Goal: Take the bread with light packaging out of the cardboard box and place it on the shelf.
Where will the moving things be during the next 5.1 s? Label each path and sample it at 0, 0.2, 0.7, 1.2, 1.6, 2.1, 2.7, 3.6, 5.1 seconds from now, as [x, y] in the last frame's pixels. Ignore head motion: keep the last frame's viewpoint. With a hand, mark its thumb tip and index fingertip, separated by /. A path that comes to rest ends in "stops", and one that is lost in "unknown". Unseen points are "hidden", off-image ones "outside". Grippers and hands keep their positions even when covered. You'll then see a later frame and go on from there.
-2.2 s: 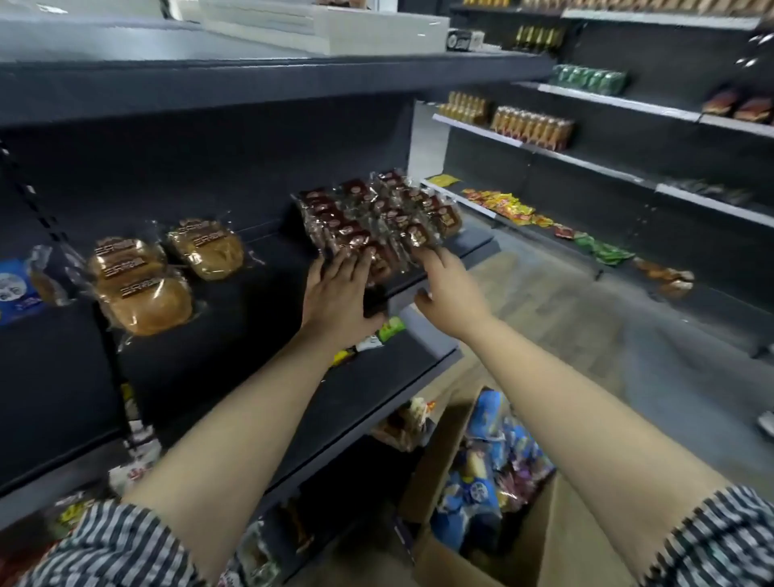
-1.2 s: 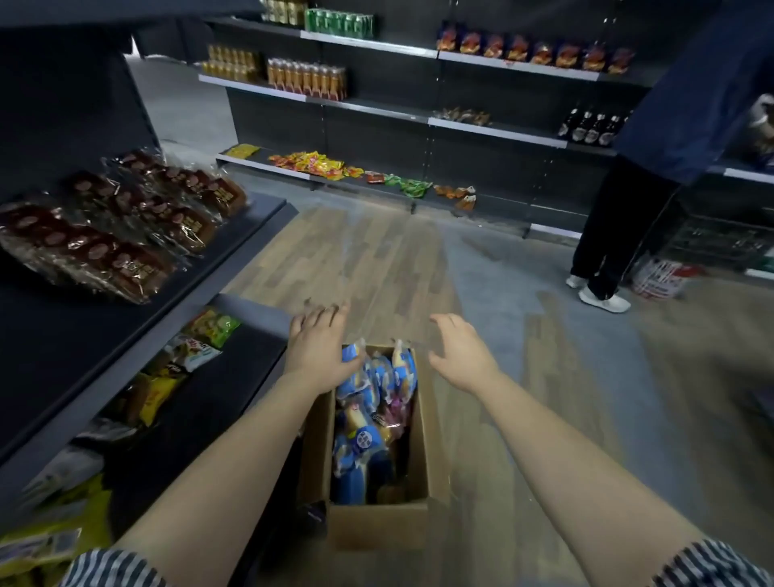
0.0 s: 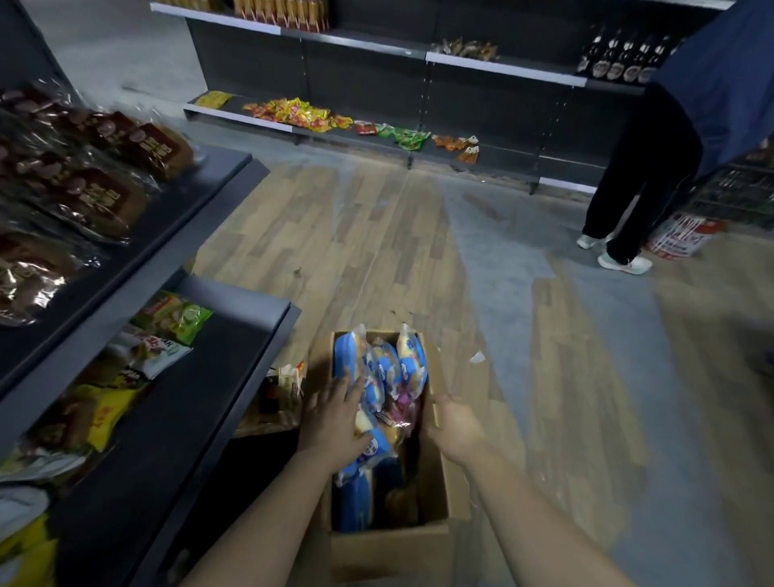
round golden bread in clear wrapper: [394, 425] [394, 425] [392, 430] [391, 429] [400, 419] [411, 385] [415, 362] [372, 336] outside
left hand: [377, 427]/[361, 367] [380, 433]/[367, 380] [391, 450]/[373, 401] [389, 450]/[370, 397] [384, 438]/[369, 383] [400, 412]/[398, 342] [389, 384]/[400, 327] [354, 371]/[351, 300] unknown
right hand: [429, 423]/[426, 404] [416, 428]/[410, 421] [401, 435]/[403, 424] [406, 426]/[399, 425] [427, 413]/[416, 413] [444, 366]/[435, 370] [428, 389]/[432, 322] [392, 366]/[393, 299] outside

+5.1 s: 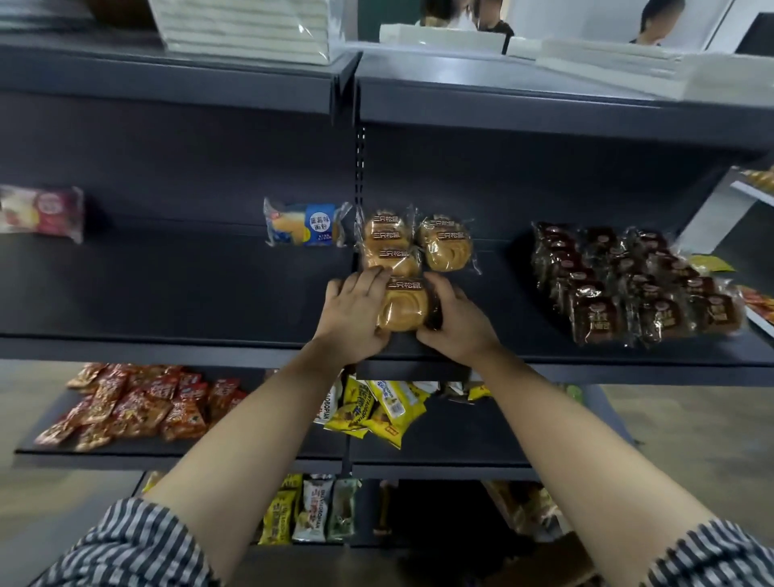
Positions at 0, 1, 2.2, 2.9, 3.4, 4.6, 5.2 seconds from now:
round golden bread in clear wrapper: [403, 305] [390, 284] [393, 294] hidden hidden hidden hidden
left hand: [389, 333]/[387, 266] [384, 318]/[371, 251] [619, 436]/[630, 348] outside outside outside outside
right hand: [416, 332]/[424, 271] [403, 317]/[419, 250] [677, 459]/[713, 415] outside outside outside outside

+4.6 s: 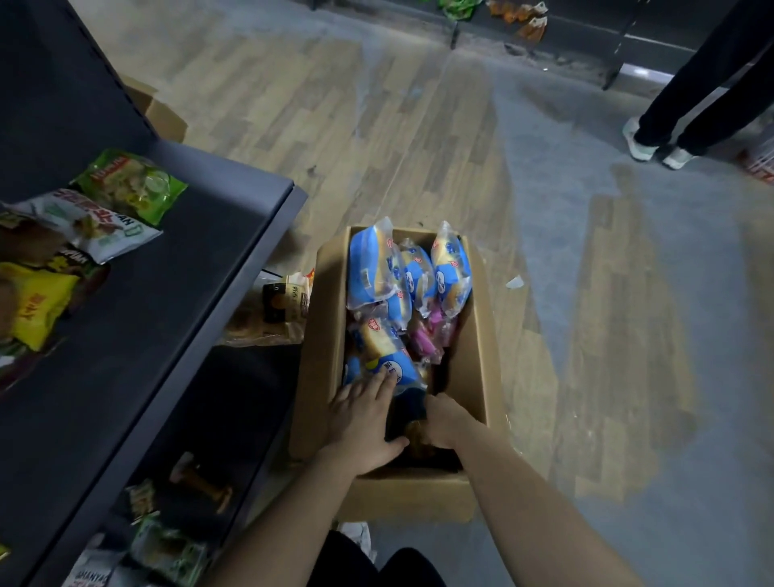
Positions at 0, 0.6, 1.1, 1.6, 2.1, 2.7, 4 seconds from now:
round golden bread in clear wrapper: [418, 436] [416, 432] [420, 416] [437, 361] [467, 294] [469, 324] [245, 89]
left hand: [414, 432]/[394, 360] [403, 427]/[395, 354] [420, 428]/[397, 339] [432, 372]/[410, 309] [454, 334]/[445, 301] [475, 394]/[451, 228] [221, 176]/outside
right hand: [419, 428]/[424, 404] [416, 423]/[420, 405] [441, 394]/[422, 383] [459, 341]/[455, 313] [492, 238]/[480, 278] [514, 326]/[499, 257] [314, 145]/outside

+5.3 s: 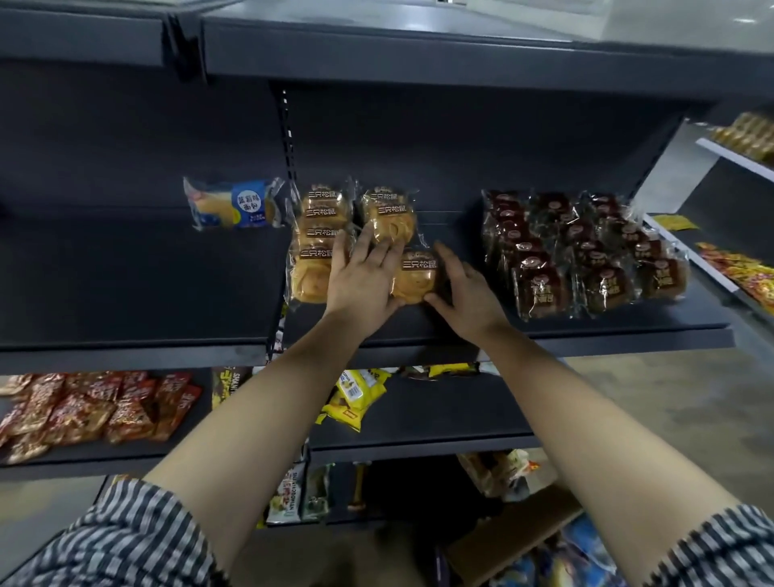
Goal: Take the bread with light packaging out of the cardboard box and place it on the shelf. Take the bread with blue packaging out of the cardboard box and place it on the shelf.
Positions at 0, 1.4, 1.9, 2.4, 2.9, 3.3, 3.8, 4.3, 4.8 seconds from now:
round golden bread in clear wrapper: [414, 275] [404, 241] [396, 244] stops
left hand: [407, 293]/[399, 232] [405, 262]/[393, 203] [460, 298]/[459, 226] [651, 425]/[683, 338] outside outside/[741, 522] outside/[663, 528] outside/[597, 566] outside/[592, 573]
right hand: [428, 297]/[438, 241] [424, 262]/[443, 214] [486, 296]/[497, 249] [723, 447]/[752, 397] outside outside outside outside outside

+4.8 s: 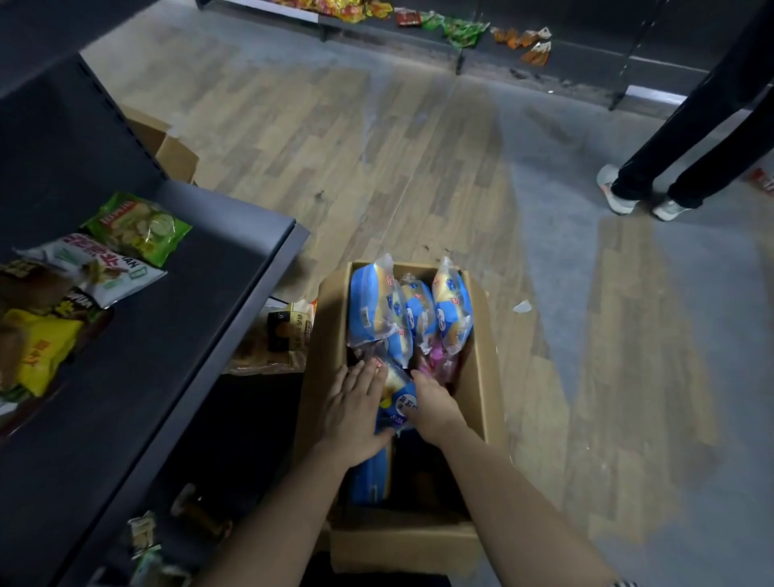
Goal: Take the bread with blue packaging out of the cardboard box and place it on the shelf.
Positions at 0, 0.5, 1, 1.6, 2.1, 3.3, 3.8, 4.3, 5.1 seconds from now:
bread in blue wrapper: [398, 396] [398, 395] [448, 383] [479, 308] [416, 280] hidden hidden hidden hidden
left hand: [400, 417]/[384, 352] [397, 418]/[373, 347] [420, 405]/[412, 302] [436, 343]/[436, 274] [380, 329]/[366, 224] unknown
right hand: [404, 406]/[414, 370] [423, 412]/[418, 386] [469, 385]/[455, 348] [498, 378]/[501, 256] [466, 337]/[454, 225] unknown

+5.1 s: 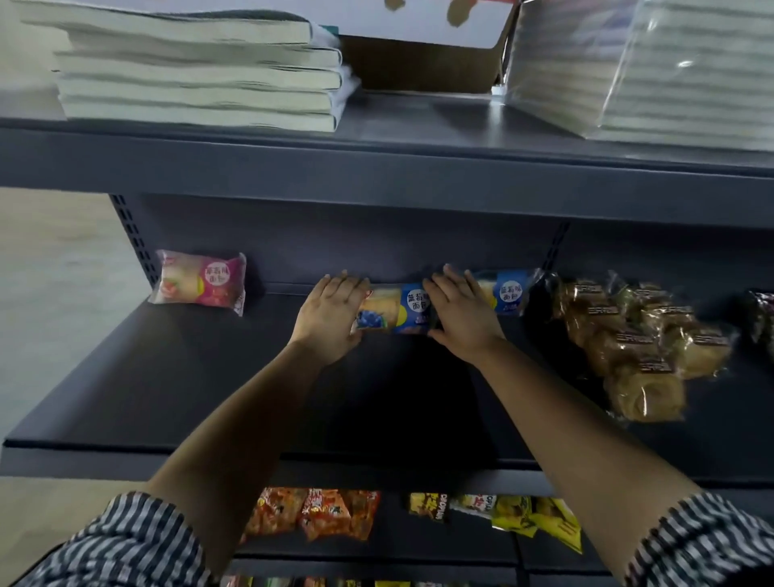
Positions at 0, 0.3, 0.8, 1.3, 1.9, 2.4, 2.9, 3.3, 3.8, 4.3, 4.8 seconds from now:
bread in blue wrapper: [393, 309] [394, 294] [394, 293] [396, 290] [396, 290] hidden hidden hidden hidden hidden hidden
left hand: [367, 326]/[366, 273] [366, 311]/[366, 258] [365, 312]/[358, 255] [419, 355]/[408, 287] outside outside outside outside outside outside outside
right hand: [427, 329]/[427, 276] [427, 314]/[425, 264] [429, 319]/[434, 259] [472, 359]/[476, 304] outside outside outside outside outside outside outside

